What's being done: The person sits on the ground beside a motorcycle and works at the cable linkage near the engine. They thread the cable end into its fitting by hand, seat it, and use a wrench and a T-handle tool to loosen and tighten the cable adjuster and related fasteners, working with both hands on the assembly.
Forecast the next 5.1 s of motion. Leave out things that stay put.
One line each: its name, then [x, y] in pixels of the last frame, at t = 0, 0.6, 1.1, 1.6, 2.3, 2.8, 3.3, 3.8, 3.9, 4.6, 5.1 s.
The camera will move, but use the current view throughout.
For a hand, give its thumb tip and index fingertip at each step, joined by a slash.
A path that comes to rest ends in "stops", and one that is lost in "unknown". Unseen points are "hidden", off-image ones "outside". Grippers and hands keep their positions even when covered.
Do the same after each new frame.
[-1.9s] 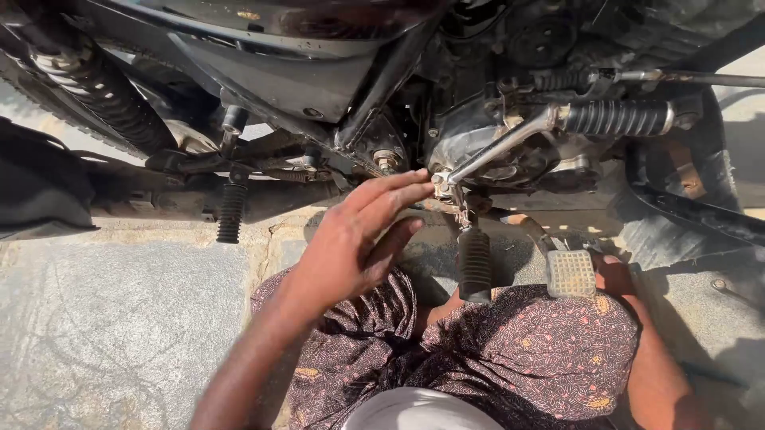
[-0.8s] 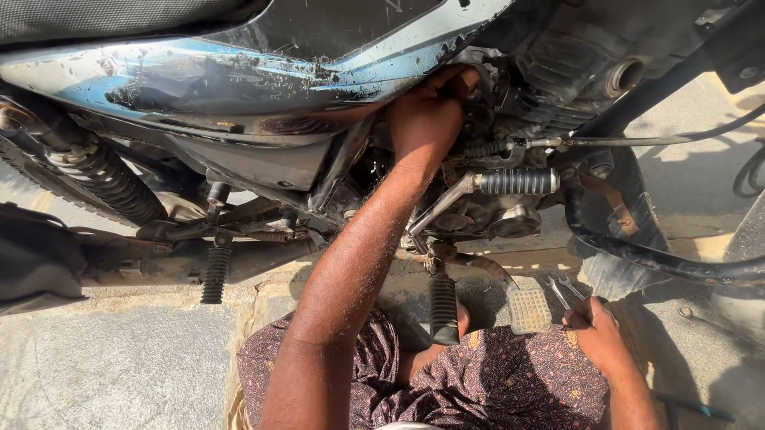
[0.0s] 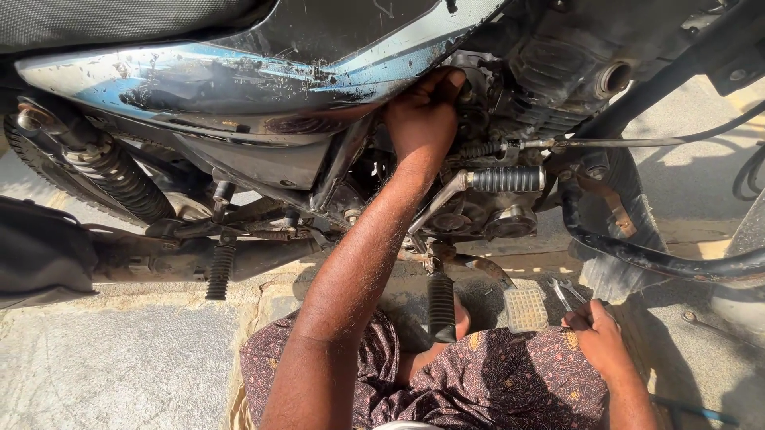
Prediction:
small silver wrench: [568, 306] [573, 304] [573, 303] [573, 304] [586, 301] [617, 288] [522, 140] [312, 332] [361, 249] [416, 111] [396, 119]
kick-start lever with black rubber grip: [461, 179] [461, 179] [461, 179] [461, 179] [461, 179] [461, 179] [461, 179] [328, 272] [341, 284] stops
left hand: [461, 77]/[455, 72] [462, 69]/[458, 64] [461, 74]/[455, 72] [452, 77]/[446, 74] [456, 90]/[451, 75] [449, 101]/[453, 82] [440, 105]/[450, 93] [441, 111]/[444, 86] [442, 113]/[447, 90] [445, 121]/[453, 102] [446, 129]/[456, 110]
right hand: [570, 316]/[575, 318] [574, 316]/[578, 318] [577, 316]/[580, 318] [574, 314]/[577, 318] [589, 316]/[589, 314] [618, 311]/[625, 299] [523, 179]/[540, 161] [332, 336]/[324, 305] [377, 271]/[367, 245] [433, 135]/[414, 111] [404, 148]/[395, 136]

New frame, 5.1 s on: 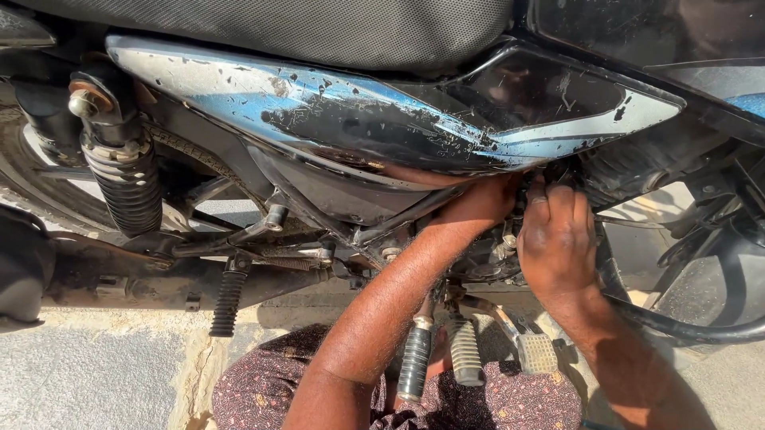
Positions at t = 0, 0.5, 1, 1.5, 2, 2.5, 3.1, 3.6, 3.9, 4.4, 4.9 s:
small silver wrench: [537, 179] [561, 170] [586, 160] [574, 222] [581, 209] [578, 169] [571, 168] [612, 172] [638, 165] [651, 166] [654, 168]
left hand: [517, 182]/[524, 166] [518, 182]/[524, 160] [513, 181]/[520, 162] [537, 171]/[529, 151] [540, 167]/[519, 155] [539, 173]/[529, 162] [535, 174]/[531, 165] [555, 179]/[540, 158] [554, 173]/[533, 162] [556, 168]/[532, 164] [568, 170]/[554, 150]
right hand: [538, 205]/[535, 194] [524, 210]/[527, 196] [603, 184]/[602, 171] [608, 235]/[588, 214] [608, 226]/[596, 211] [593, 189]/[587, 175] [603, 193]/[587, 175] [622, 181]/[630, 184] [643, 171]/[650, 168] [657, 175]/[658, 166] [655, 174]/[654, 164]

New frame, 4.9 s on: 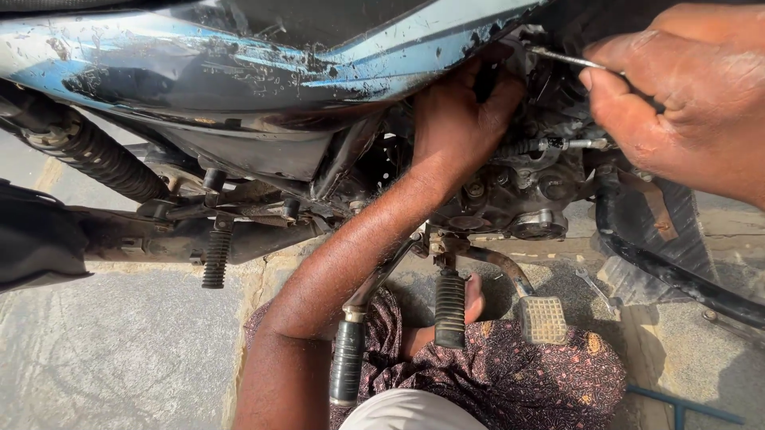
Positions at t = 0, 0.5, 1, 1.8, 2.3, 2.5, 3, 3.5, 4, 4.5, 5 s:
small silver wrench: [583, 63] [586, 58] [585, 55] [577, 47] [584, 46] [586, 48] [556, 75] [538, 48] [532, 42] [531, 46] [521, 47]
left hand: [517, 83]/[504, 54] [516, 73]/[501, 49] [515, 77]/[497, 50] [507, 81]/[491, 46] [506, 86]/[497, 52] [505, 86]/[490, 58] [510, 90]/[503, 53] [509, 95]/[501, 67] [482, 91]/[481, 63] stops
right hand: [584, 73]/[584, 56] [587, 69]/[588, 58] [587, 59]/[587, 47] [585, 49]/[589, 35] [601, 64]/[613, 48] [612, 75]/[614, 47] [549, 78]/[547, 53] [524, 83]/[530, 70] [511, 61]/[544, 57] [498, 63]/[523, 63] [489, 69]/[519, 54]

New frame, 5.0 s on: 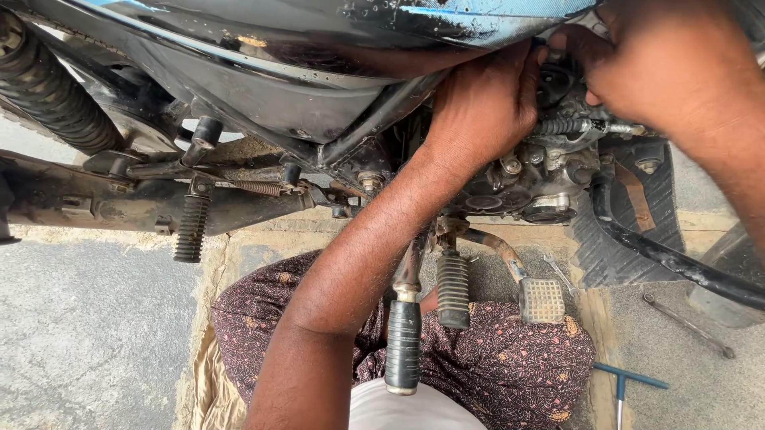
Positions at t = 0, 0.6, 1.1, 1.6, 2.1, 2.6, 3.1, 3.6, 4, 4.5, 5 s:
small silver wrench: [596, 24] [603, 18] [592, 19] [586, 19] [587, 23] [587, 23] [590, 19] [606, 15] [607, 35] [580, 38] [611, 14]
left hand: [539, 62]/[535, 41] [539, 60]/[536, 28] [537, 59]/[538, 26] [537, 57]/[535, 23] [535, 59]/[534, 27] [536, 60]/[535, 30] [538, 58]/[536, 28] [540, 56]/[539, 29] [554, 65]/[548, 32] [547, 52]/[544, 29] [544, 56]/[542, 26]
right hand: [561, 42]/[589, 32] [572, 35]/[597, 42] [564, 45]/[602, 26] [561, 42]/[606, 29] [568, 41]/[605, 39] [563, 39]/[607, 32] [557, 39]/[600, 18] [604, 28]/[621, 31] [600, 46]/[603, 29] [580, 52]/[575, 30] [575, 27]/[585, 17]

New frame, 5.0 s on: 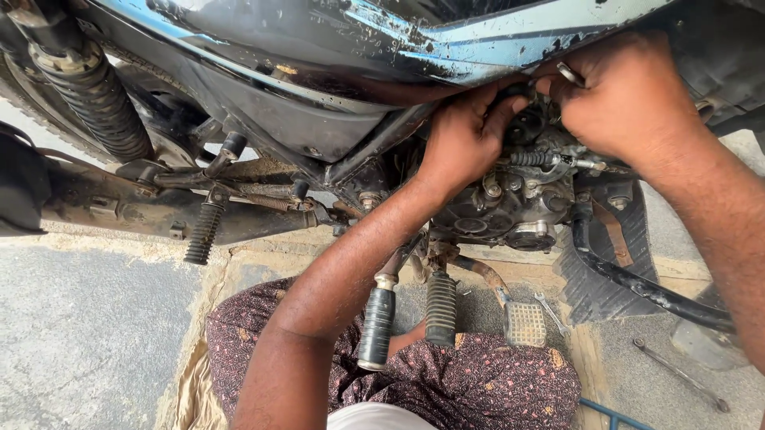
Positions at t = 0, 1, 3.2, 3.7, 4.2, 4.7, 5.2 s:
small silver wrench: [570, 74] [532, 122] hidden hidden hidden hidden hidden
black cable with metal ring end: [514, 92] [483, 150] hidden hidden hidden [487, 157] [473, 152]
left hand: [518, 103]/[517, 80] [484, 162]/[484, 140] unknown
right hand: [543, 82]/[551, 75] [503, 139]/[505, 137] [542, 322]/[543, 314] [499, 300]/[503, 286] [471, 285]/[473, 273] [584, 353]/[585, 347] [553, 190]/[551, 189]

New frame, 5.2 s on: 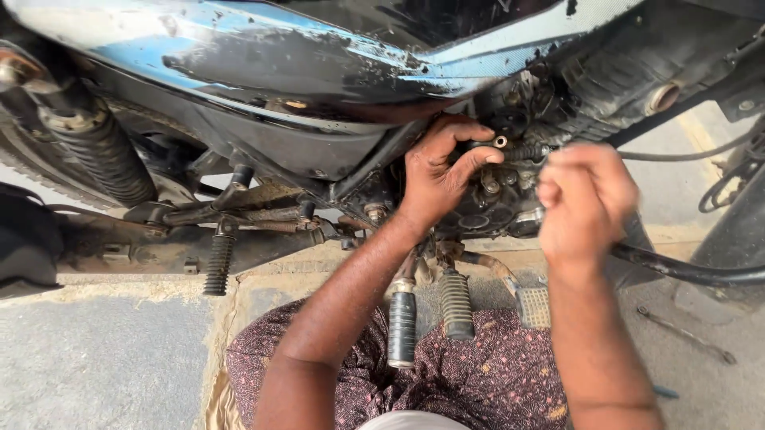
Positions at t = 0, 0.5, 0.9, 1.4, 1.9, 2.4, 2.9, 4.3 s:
left hand: [501, 156]/[488, 138] [480, 148]/[472, 142] [480, 149]/[475, 140] [485, 154]/[476, 134] [480, 148]/[481, 138] [480, 146]/[481, 134] [480, 143]/[482, 134] [486, 157]/[480, 143]
right hand: [567, 167]/[566, 166] [518, 132]/[514, 129] [495, 138]/[499, 136] [496, 139]/[499, 144] [525, 138]/[527, 127] [493, 146]/[502, 142] [490, 139]/[497, 137] [504, 138]/[506, 127]

